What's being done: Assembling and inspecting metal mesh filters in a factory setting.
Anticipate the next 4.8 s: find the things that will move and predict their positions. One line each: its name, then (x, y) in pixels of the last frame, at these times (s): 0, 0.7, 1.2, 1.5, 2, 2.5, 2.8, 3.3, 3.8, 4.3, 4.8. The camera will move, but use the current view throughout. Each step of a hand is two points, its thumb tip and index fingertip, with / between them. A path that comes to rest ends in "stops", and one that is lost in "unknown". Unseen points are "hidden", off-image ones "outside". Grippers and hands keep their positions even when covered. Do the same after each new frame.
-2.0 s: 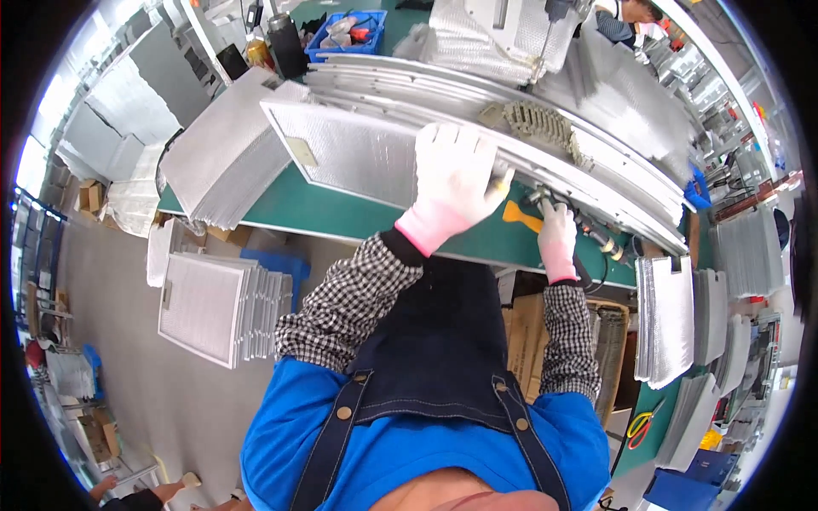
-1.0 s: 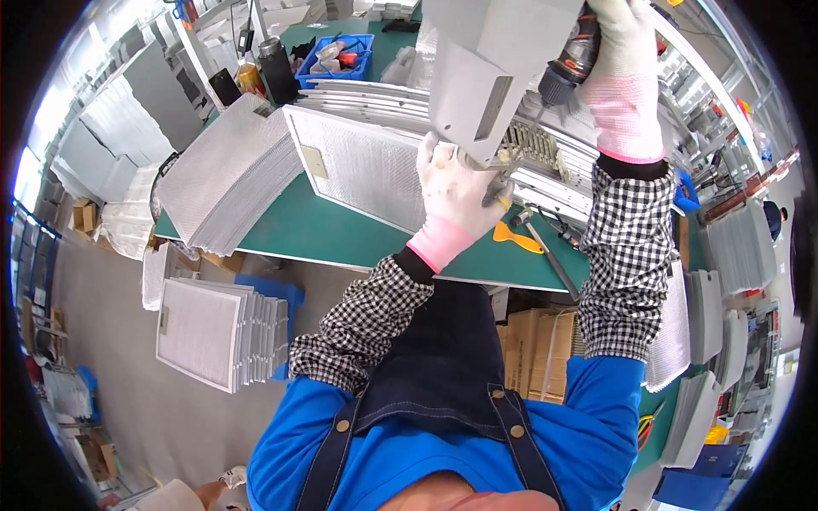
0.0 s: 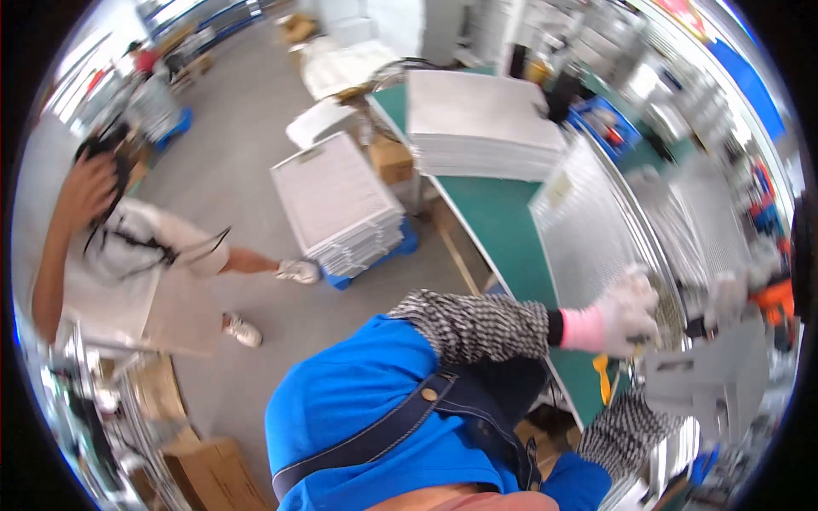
framed metal mesh filter: (591, 243) (561, 234) (494, 275) (547, 320) (547, 353) (547, 362) (547, 365) (543, 373) (535, 382) (533, 332) (343, 103)
orange power drill with grey screw feeder: (754, 307) (755, 276) hidden (782, 333) (735, 311) (716, 314) (714, 313) (734, 296) (725, 304) (745, 281) hidden
left hand: (636, 348)/(643, 337) (604, 308)/(626, 272) (431, 189)/(440, 181) (524, 221)/(528, 187) (585, 325)/(591, 313) (570, 327)/(585, 318) (570, 344)/(592, 336) (570, 346)/(589, 335) (554, 340)/(565, 331) (494, 298)/(494, 301) (265, 153)/(273, 148)
right hand: (739, 268)/(735, 240) (768, 236)/(756, 224) unknown

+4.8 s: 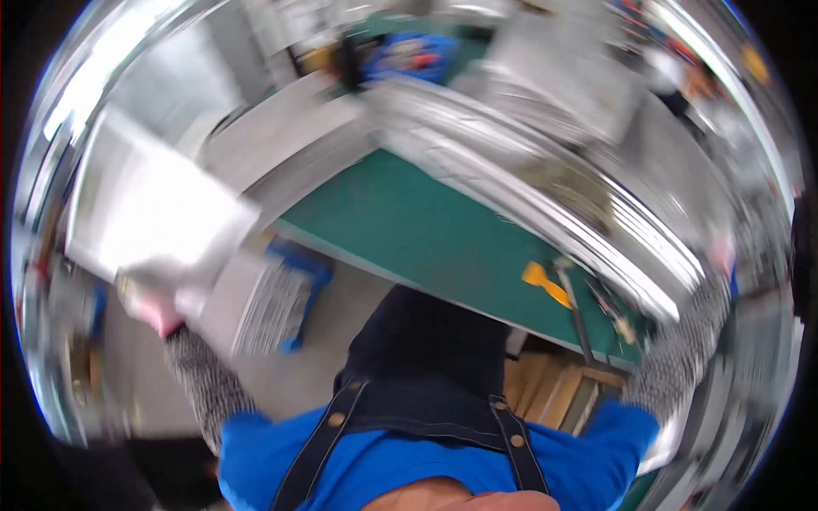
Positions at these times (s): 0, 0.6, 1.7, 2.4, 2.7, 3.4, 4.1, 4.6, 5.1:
framed metal mesh filter: (153, 211) (202, 290) stops
notched metal mesh sheet stack: hidden hidden (283, 121) (300, 46) (409, 228) (468, 309) (463, 307) (464, 304) (456, 302)
notched metal mesh sheet: hidden hidden (725, 251) (668, 299) (493, 289) hidden hidden hidden hidden
left hand: (129, 297)/(132, 287) (174, 323)/(178, 328) (238, 146)/(229, 132) outside (347, 119)/(372, 114) (427, 188)/(473, 204) (427, 200)/(461, 210) (425, 197)/(461, 209) (418, 198)/(451, 208)
right hand: (711, 230)/(699, 186) (537, 100)/(516, 64) (724, 274)/(739, 260) (701, 333)/(711, 308) (573, 307)/(575, 280) (518, 335)/(517, 318) (581, 104)/(609, 100) (593, 109)/(604, 110) (588, 74)/(600, 65)

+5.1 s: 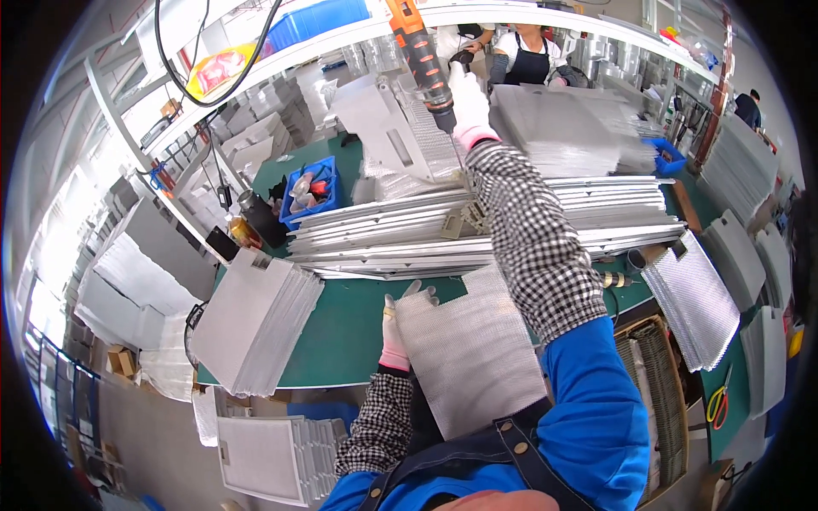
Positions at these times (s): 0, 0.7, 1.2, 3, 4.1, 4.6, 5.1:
notched metal mesh sheet: (428, 134) (424, 132) (474, 337) hidden hidden hidden hidden
notched metal mesh sheet: hidden hidden hidden (645, 119) (484, 364) hidden hidden
left hand: (385, 295)/(420, 282) (392, 291)/(428, 280) (394, 285)/(434, 274) (382, 292)/(423, 282) (377, 293)/(421, 277) stops
right hand: (448, 89)/(451, 72) (482, 122)/(484, 108) (528, 326)/(522, 312) (678, 117)/(670, 105) (544, 358)/(535, 349) (539, 357)/(532, 348) (686, 322)/(705, 298)

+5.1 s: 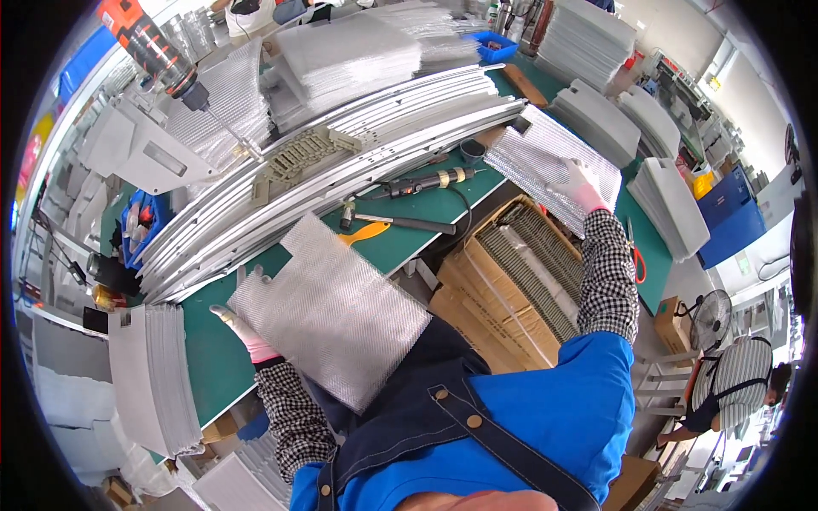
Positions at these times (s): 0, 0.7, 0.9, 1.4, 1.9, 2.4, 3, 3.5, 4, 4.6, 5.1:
notched metal mesh sheet stack: (332, 314) (333, 318) (334, 317) (336, 315) (336, 313) (334, 316) (338, 318) (338, 316) (333, 316) (263, 319) (291, 268)
notched metal mesh sheet: (556, 160) (556, 160) (556, 160) (555, 163) (556, 164) (552, 165) (553, 76) (341, 318) hidden hidden hidden
left hand: (212, 305)/(246, 267) (222, 297)/(245, 268) (223, 297)/(246, 268) (223, 294)/(249, 266) (226, 293)/(250, 264) (223, 297)/(247, 267) (222, 298)/(252, 263) (216, 302)/(258, 258) (210, 310)/(245, 266) (133, 343)/(139, 310) (202, 317)/(200, 259)
right hand: (549, 190)/(562, 161) (552, 193)/(558, 147) (564, 172)/(560, 153) (537, 191)/(550, 153) (548, 180)/(555, 150) (545, 194)/(548, 153) (617, 122)/(619, 107) (381, 263)/(373, 253) (376, 263)/(371, 239) (344, 303)/(331, 255) (353, 258)/(344, 233)

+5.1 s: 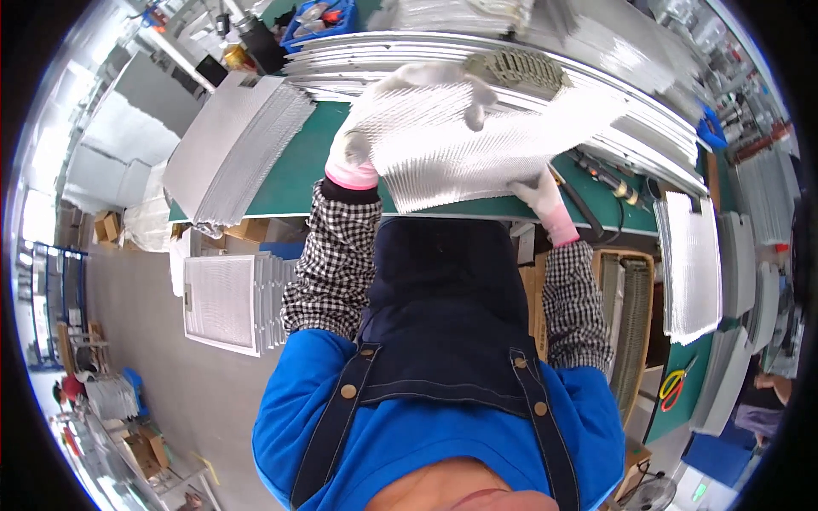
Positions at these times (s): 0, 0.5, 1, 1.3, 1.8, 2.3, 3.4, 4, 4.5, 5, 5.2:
notched metal mesh sheet stack: (467, 147) (437, 159) (460, 238) (467, 234) (469, 232) (469, 237) (473, 246) (473, 249) (466, 239) stops
olive plastic latch handle: hidden hidden hidden hidden (599, 87) (487, 139) (481, 161) (480, 170) (469, 162) (477, 172) (479, 178)
left hand: (371, 114)/(400, 70) (290, 49)/(350, 23) (362, 147)/(441, 148) (414, 154)/(449, 148) (410, 148)/(446, 148) (402, 148)/(456, 148) (460, 186)/(441, 171) (465, 197)/(448, 172) (448, 169)/(444, 151) (439, 164)/(450, 146) (441, 166)/(448, 158)
right hand: (509, 184)/(517, 160) (504, 238)/(501, 206) (494, 296)/(492, 286) (579, 166)/(579, 152) (597, 96)/(603, 87) (503, 144)/(505, 146) (506, 163)/(504, 164) (505, 168)/(502, 168) (501, 165)/(487, 136) (516, 187)/(502, 168) (513, 184)/(503, 165)

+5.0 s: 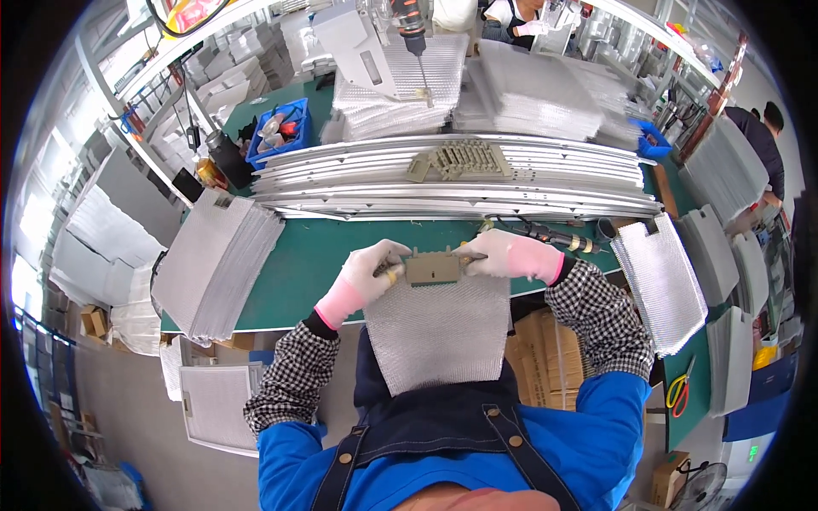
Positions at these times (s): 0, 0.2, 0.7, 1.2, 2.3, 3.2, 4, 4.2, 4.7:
olive plastic latch handle: (432, 268) (434, 274) (432, 281) (439, 265) (428, 256) hidden (442, 301) stops
long aluminium frame strip: hidden hidden hidden hidden (482, 167) (404, 264) (422, 287) stops
left hand: (397, 268)/(404, 251) (399, 271)/(403, 262) (423, 301)/(433, 276) (415, 278)/(410, 258) (380, 258)/(382, 248) (369, 284)/(375, 293) (377, 305)/(370, 281) (387, 309)/(380, 285) (377, 309)/(367, 288)
right hand: (469, 272)/(454, 258) (465, 271)/(454, 255) (452, 280)/(458, 265) (457, 256)/(449, 239) (525, 171)/(524, 164) (397, 276)/(398, 264) (459, 291)/(455, 281) (460, 299)/(461, 288) (516, 277)/(513, 270)

